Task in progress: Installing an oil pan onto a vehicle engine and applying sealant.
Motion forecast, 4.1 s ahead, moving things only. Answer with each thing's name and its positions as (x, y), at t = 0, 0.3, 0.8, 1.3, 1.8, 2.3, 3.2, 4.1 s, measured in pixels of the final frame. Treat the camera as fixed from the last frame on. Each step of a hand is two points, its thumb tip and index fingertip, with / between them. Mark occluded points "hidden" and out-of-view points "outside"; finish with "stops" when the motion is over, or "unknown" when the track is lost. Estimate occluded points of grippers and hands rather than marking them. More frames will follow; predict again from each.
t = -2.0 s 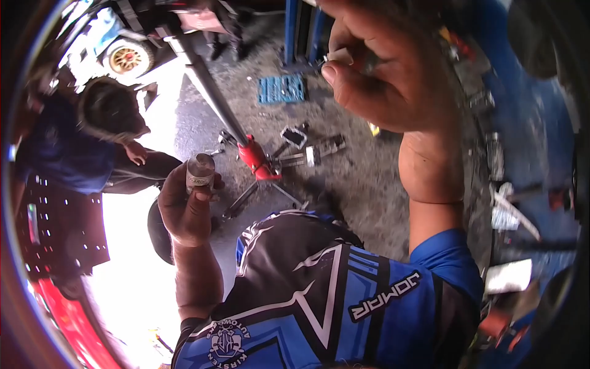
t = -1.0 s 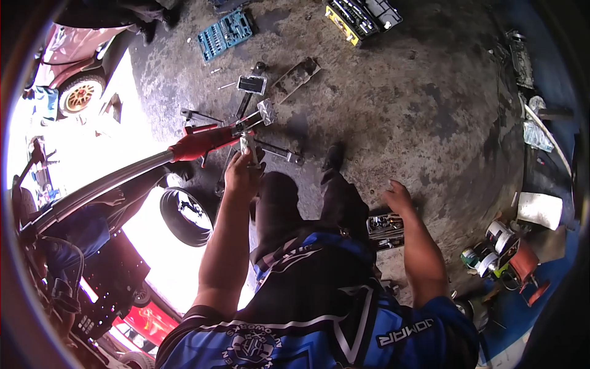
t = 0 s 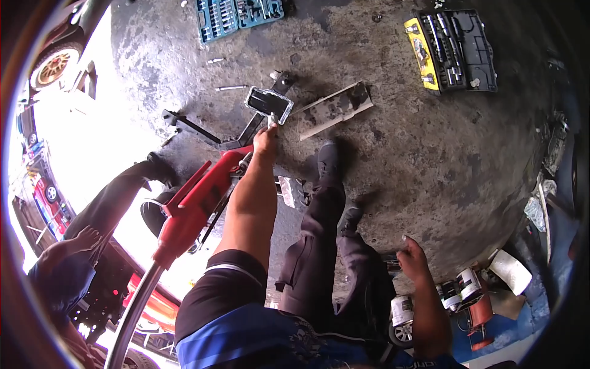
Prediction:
black rectangular oil pan: (268, 103) (268, 103) (273, 103) (295, 129) (394, 346) outside outside outside
silver sealant tube: (272, 122) (276, 117) (272, 111) (286, 144) (370, 346) outside outside outside
small white tube cap: hidden hidden hidden hidden (403, 365) outside outside outside
left hand: (275, 122)/(276, 125) (277, 118)/(279, 120) (272, 111)/(275, 111) (287, 146)/(289, 154) (366, 357)/(368, 340) outside outside outside
right hand: (398, 253)/(402, 236) (403, 253)/(408, 237) (404, 243)/(410, 225) (401, 250)/(406, 223) (401, 368)/(399, 349) outside outside outside

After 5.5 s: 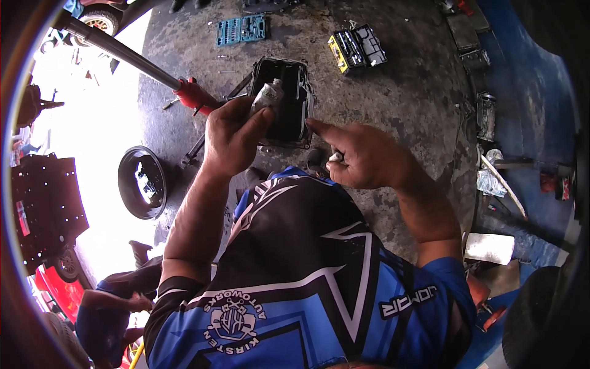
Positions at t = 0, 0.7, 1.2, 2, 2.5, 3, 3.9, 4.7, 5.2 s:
black rectangular oil pan: (285, 104) (284, 98) (286, 97) (290, 96) (293, 104) (303, 117) (303, 119) (300, 121) (308, 132)
silver sealant tube: (267, 97) (266, 94) (270, 92) (269, 92) (268, 100) (280, 119) (276, 118) (274, 117) (288, 123)
small white tube cap: (336, 158) (336, 165) (324, 179) (334, 171) (342, 161) (336, 147) (360, 114) (348, 151) (342, 146)
left hand: (268, 112)/(264, 111) (268, 109)/(266, 105) (270, 109)/(267, 102) (271, 107)/(269, 107) (266, 118)/(267, 115) (275, 136)/(276, 122) (272, 136)/(276, 123) (270, 134)/(274, 121) (281, 142)/(279, 130)
right hand: (338, 161)/(309, 117) (337, 173)/(312, 125) (325, 184)/(307, 133) (334, 176)/(320, 126) (344, 166)/(320, 114) (339, 164)/(305, 99) (359, 121)/(338, 80) (352, 155)/(325, 109) (345, 156)/(309, 104)

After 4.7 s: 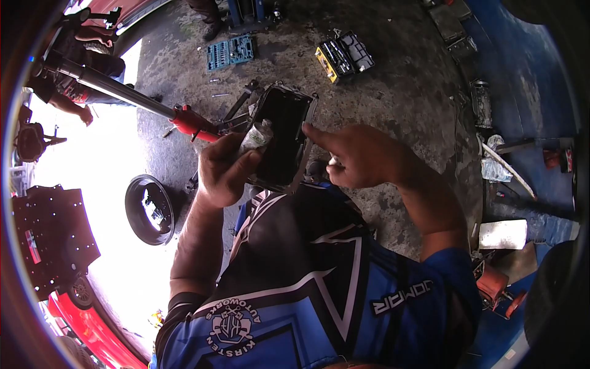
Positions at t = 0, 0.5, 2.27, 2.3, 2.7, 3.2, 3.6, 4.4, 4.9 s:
black rectangular oil pan: (281, 138) (291, 148) (284, 134) (284, 134) (283, 134) (282, 147) (296, 164) (283, 153) (243, 152)
silver sealant tube: (256, 137) (270, 141) (255, 133) (255, 132) (256, 131) (251, 141) (262, 163) (237, 133) (241, 112)
small white tube cap: (334, 161) (323, 157) (342, 156) (341, 160) (335, 142) (326, 121) (320, 104) hidden hidden
left hand: (254, 154)/(258, 142) (266, 161)/(264, 149) (253, 150)/(256, 140) (253, 150)/(255, 139) (252, 148)/(256, 132) (246, 159)/(255, 136) (255, 180)/(266, 145) (244, 154)/(257, 128) (222, 138)/(239, 113)
right hand: (338, 164)/(306, 123) (327, 167)/(287, 122) (346, 166)/(317, 121) (345, 167)/(318, 121) (343, 180)/(312, 130) (360, 143)/(334, 108) (322, 100)/(326, 102) (318, 107)/(302, 96) (294, 127)/(282, 109)

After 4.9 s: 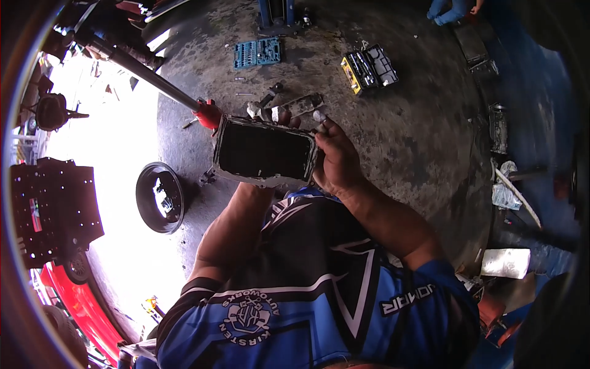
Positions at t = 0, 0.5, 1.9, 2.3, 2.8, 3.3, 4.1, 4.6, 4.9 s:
black rectangular oil pan: (265, 153) (263, 168) (270, 180) (251, 140) (250, 126) (249, 123) stops
silver sealant tube: (267, 113) (267, 126) (278, 140) (244, 106) (239, 92) hidden hidden hidden hidden
small white tube cap: hidden hidden hidden (318, 167) (309, 169) (306, 183) (307, 185) (309, 188) (311, 189)
left hand: (247, 137)/(266, 115) (252, 146)/(267, 132) (262, 153)/(277, 146) (238, 126)/(248, 111) (235, 119)/(242, 100) (249, 121)/(252, 100) (235, 115)/(245, 93) (240, 120)/(248, 90) (237, 121)/(246, 91)
right hand: (318, 134)/(307, 116) (320, 113)/(306, 109) (303, 121)/(287, 120) (316, 175)/(299, 142) (307, 174)/(295, 134) (306, 189)/(288, 148) (308, 188)/(293, 147) (311, 190)/(300, 149) (316, 190)/(299, 147)

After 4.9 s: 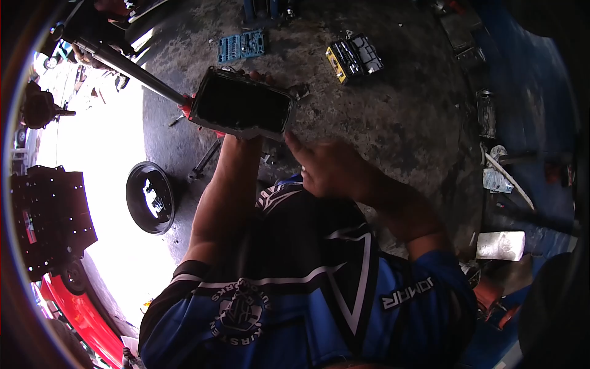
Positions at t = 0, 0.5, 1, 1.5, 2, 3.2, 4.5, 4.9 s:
black rectangular oil pan: (242, 103) (242, 108) (260, 133) (263, 146) (257, 135) (254, 128) (266, 133) (266, 135)
silver sealant tube: hidden hidden (276, 88) (280, 98) (269, 91) (258, 85) (281, 89) (281, 88)
small white tube cap: (303, 170) (315, 157) hidden hidden hidden hidden hidden hidden
left hand: (227, 104)/(236, 73) (227, 106)/(240, 75) (254, 102)/(276, 90) (257, 110)/(290, 100) (260, 102)/(279, 93) (269, 126)/(277, 109) (268, 123)/(280, 116) (264, 122)/(277, 114)
right hand: (309, 171)/(290, 127) (320, 161)/(294, 118) (321, 86)/(296, 74) (304, 82)/(279, 83) (314, 99)/(282, 83) (340, 148)/(304, 127) (303, 83)/(282, 83) (305, 81)/(283, 82)

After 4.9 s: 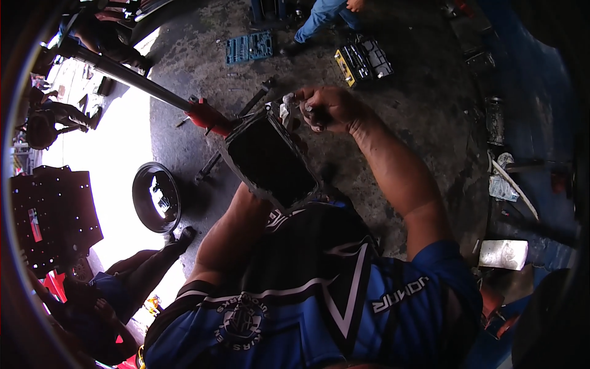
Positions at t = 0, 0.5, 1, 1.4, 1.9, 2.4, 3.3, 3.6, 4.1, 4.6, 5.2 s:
black rectangular oil pan: (270, 160) (260, 145) (259, 136) (261, 135) (262, 134) (259, 133) (257, 128) (257, 132) (270, 149) (275, 163) (274, 163)
silver sealant tube: (286, 111) (265, 102) (264, 95) (266, 94) (268, 93) hidden hidden (261, 88) (277, 98) (294, 112) (290, 111)
small white tube cap: hidden hidden (337, 173) (333, 177) (329, 198) hidden hidden hidden hidden hidden hidden
left hand: (268, 146)/(281, 138) (256, 126)/(268, 117) (274, 118)/(278, 110) (255, 116)/(265, 102) (251, 117)/(265, 105) (264, 129)/(274, 110) (264, 125)/(273, 109) (283, 124)/(282, 106) (286, 131)/(290, 120) (279, 134)/(299, 126) (278, 133)/(292, 125)
right hand: (310, 101)/(288, 101) (337, 166)/(309, 144) (341, 174)/(315, 147) (338, 177)/(317, 146) (335, 196)/(314, 158) (336, 191)/(312, 161) (320, 201)/(290, 173) (338, 181)/(308, 152) (326, 147)/(294, 124) (323, 100)/(302, 98) (328, 107)/(297, 98)

